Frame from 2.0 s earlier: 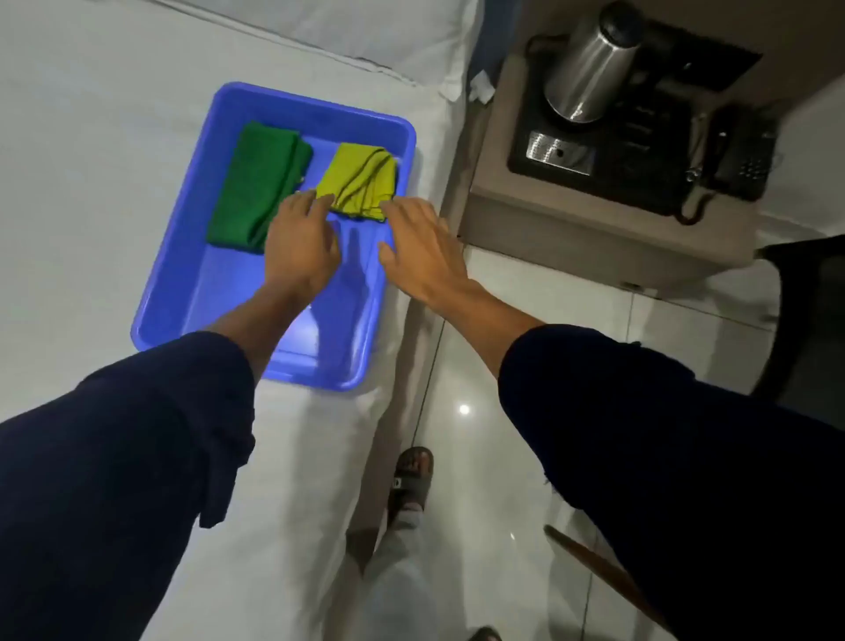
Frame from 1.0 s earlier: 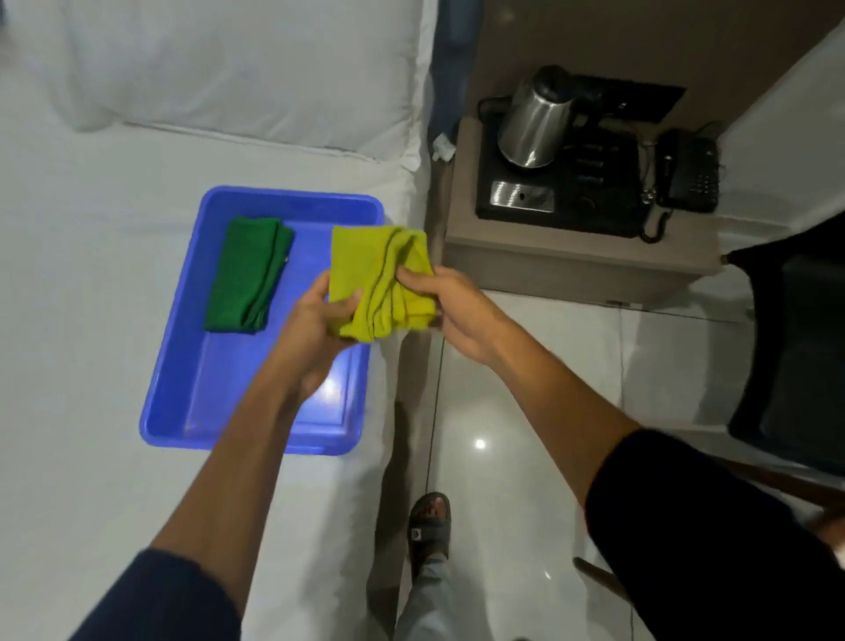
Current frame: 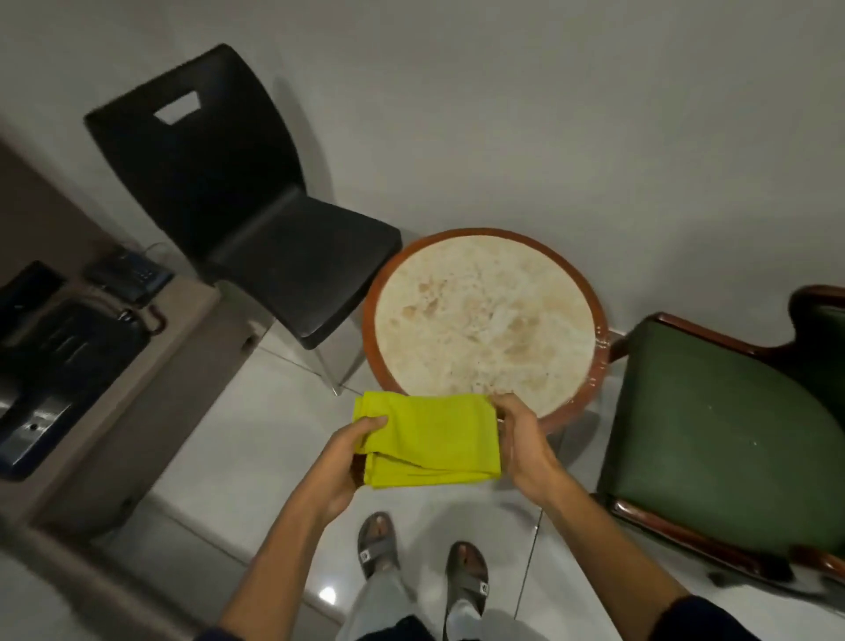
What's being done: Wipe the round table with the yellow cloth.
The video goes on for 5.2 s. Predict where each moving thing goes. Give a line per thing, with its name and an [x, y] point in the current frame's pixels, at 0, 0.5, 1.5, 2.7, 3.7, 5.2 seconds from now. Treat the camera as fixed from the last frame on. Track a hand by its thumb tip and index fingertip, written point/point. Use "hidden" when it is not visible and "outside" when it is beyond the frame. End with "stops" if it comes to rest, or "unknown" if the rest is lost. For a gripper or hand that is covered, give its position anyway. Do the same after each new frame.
yellow cloth: [429, 439] [465, 400] [549, 401] [549, 386] [572, 324] [531, 358]
left hand: [386, 420]/[403, 416] [438, 395]/[437, 387] [490, 346]/[487, 324] [488, 338]/[485, 318] [466, 322]/[456, 299] [499, 350]/[502, 340]
right hand: [485, 398]/[464, 403] [513, 383]/[507, 381] [528, 395]/[561, 394] [527, 389]/[546, 371] [557, 322]/[580, 310] [539, 353]/[550, 350]

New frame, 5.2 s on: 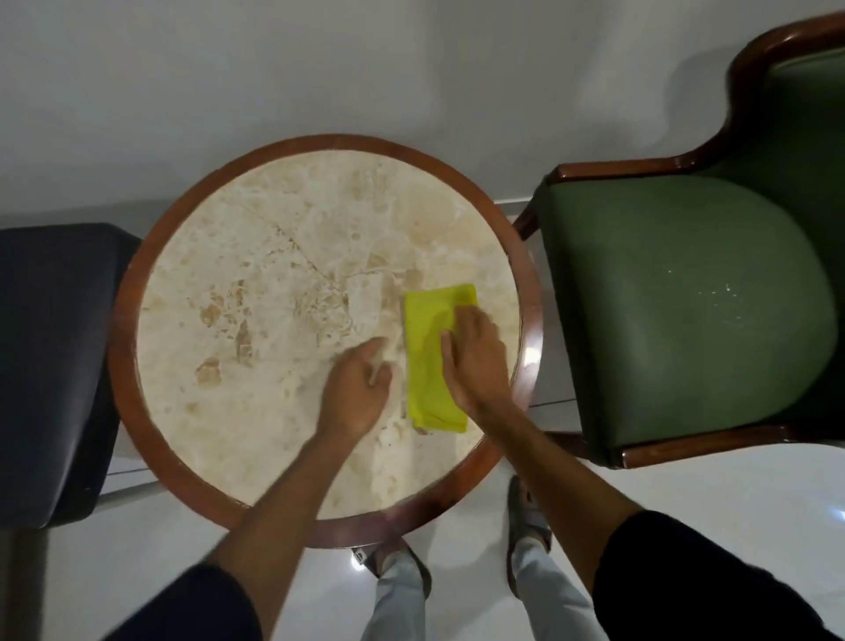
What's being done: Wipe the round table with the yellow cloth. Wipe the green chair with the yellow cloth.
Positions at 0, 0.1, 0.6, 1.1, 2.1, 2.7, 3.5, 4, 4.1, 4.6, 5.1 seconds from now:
yellow cloth: [440, 354] [444, 357] [575, 423] [727, 343] [778, 271] [757, 268] [668, 251] [794, 246] [750, 229] [704, 297] outside
left hand: [386, 366]/[382, 340] [431, 354]/[400, 340] [576, 392]/[553, 386] [704, 335]/[683, 308] [640, 314]/[608, 284] [643, 314]/[611, 282] [633, 314]/[606, 288] [633, 313]/[613, 282] [629, 315]/[610, 283] [704, 248]/[700, 271] outside
right hand: [447, 335]/[458, 313] [470, 351]/[482, 332] [579, 406]/[572, 404] [752, 342]/[778, 308] [746, 266]/[759, 244] [740, 265]/[748, 243] [653, 262]/[648, 234] [774, 238]/[791, 222] [729, 222]/[740, 202] [727, 256]/[680, 263] outside

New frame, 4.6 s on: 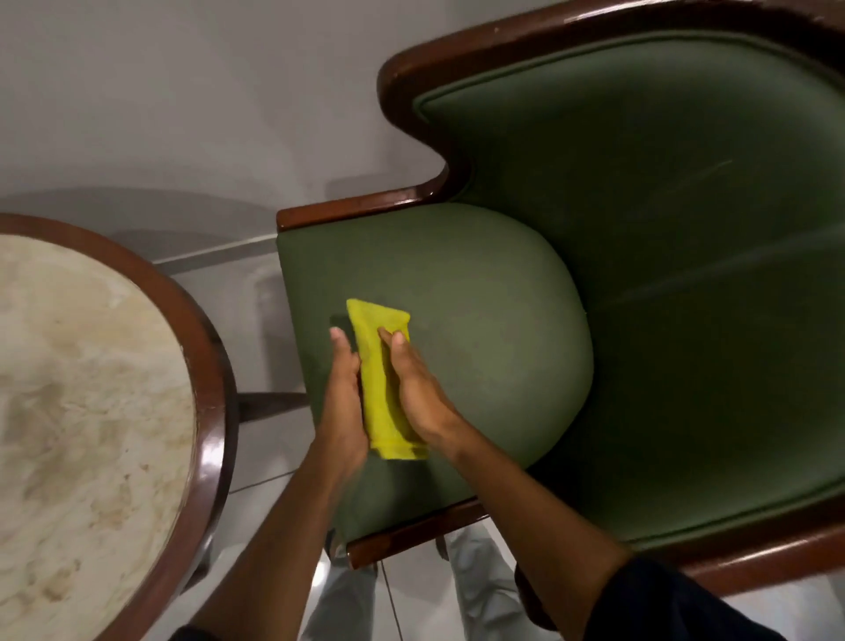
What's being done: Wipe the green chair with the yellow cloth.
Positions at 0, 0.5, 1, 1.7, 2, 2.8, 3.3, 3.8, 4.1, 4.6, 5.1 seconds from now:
yellow cloth: [384, 379] [614, 345] outside [728, 302] [772, 192] outside [825, 150] [628, 338] [752, 229] outside [811, 50]
left hand: [353, 332]/[396, 340] [628, 305]/[581, 295] outside [769, 266]/[704, 249] [823, 158]/[751, 133] outside outside/[820, 112] [644, 312]/[608, 311] [792, 205]/[731, 184] outside outside/[843, 33]
right hand: [393, 334]/[379, 330] outside outside outside outside outside outside outside outside outside outside

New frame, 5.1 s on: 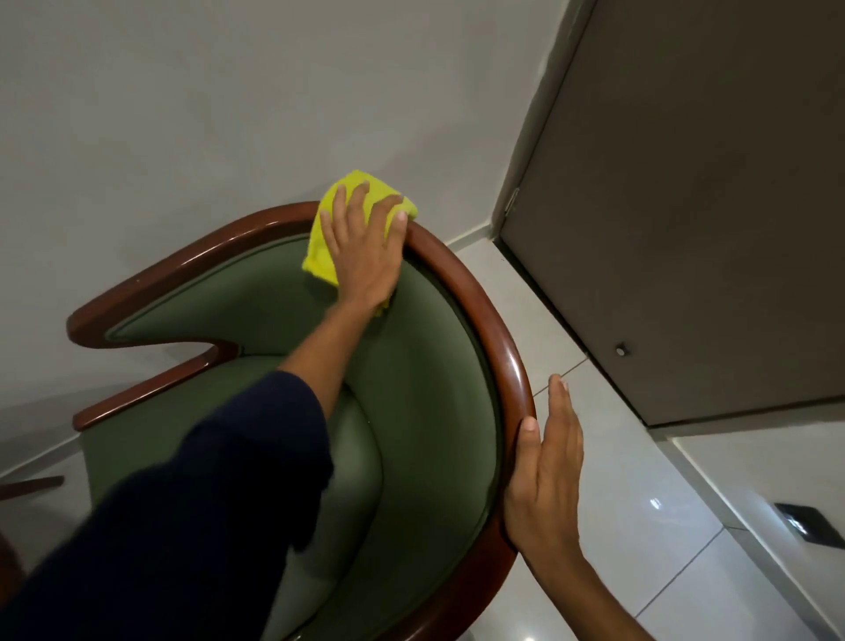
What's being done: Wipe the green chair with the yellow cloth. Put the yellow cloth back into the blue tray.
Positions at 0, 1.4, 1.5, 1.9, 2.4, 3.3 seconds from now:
yellow cloth: [357, 238] [322, 485] [233, 532] outside outside hidden
left hand: [399, 218]/[391, 212] [225, 432]/[278, 416] [131, 484]/[194, 460] outside unknown
right hand: [531, 422]/[554, 375] [341, 424]/[358, 400] [227, 495]/[274, 491] outside outside unknown

